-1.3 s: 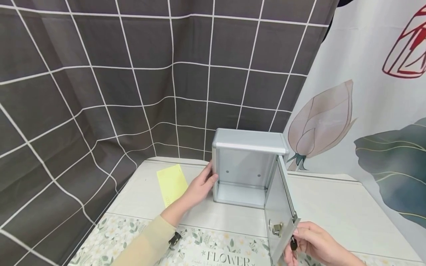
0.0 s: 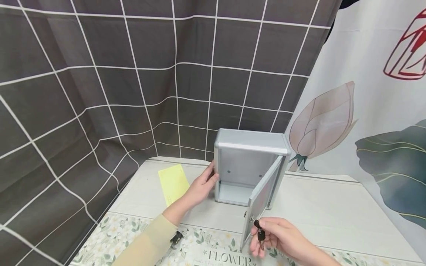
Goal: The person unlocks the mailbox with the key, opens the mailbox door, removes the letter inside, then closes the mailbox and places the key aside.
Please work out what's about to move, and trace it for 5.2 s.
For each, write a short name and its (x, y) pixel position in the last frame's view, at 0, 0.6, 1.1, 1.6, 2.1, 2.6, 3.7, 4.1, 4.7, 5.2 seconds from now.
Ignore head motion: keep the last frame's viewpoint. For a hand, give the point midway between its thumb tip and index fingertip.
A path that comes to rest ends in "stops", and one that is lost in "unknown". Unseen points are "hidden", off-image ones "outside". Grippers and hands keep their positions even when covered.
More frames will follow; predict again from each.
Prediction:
silver mailbox door with red characters: (261, 202) (253, 194) (249, 187) (248, 183) (248, 180) stops
bunch of black-headed keys: (260, 231) (243, 218) (235, 208) (231, 200) (228, 194) (227, 191) (228, 188) (228, 186) stops
right hand: (259, 231) (241, 219) (232, 207) (228, 198) (226, 191) (226, 187) stops

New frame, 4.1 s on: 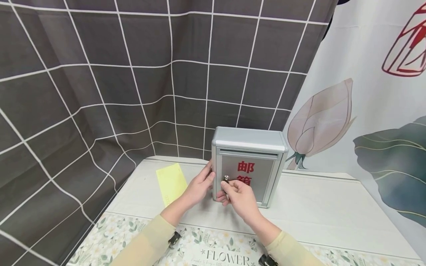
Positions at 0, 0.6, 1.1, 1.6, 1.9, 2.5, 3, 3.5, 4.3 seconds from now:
bunch of black-headed keys: (226, 185) (226, 183) (227, 184) (227, 183) (227, 183) (226, 184) (219, 193) (230, 201) (246, 228)
right hand: (223, 186) (224, 187) (226, 185) (227, 185) (227, 186) (226, 186) (219, 193) (227, 197) (241, 227)

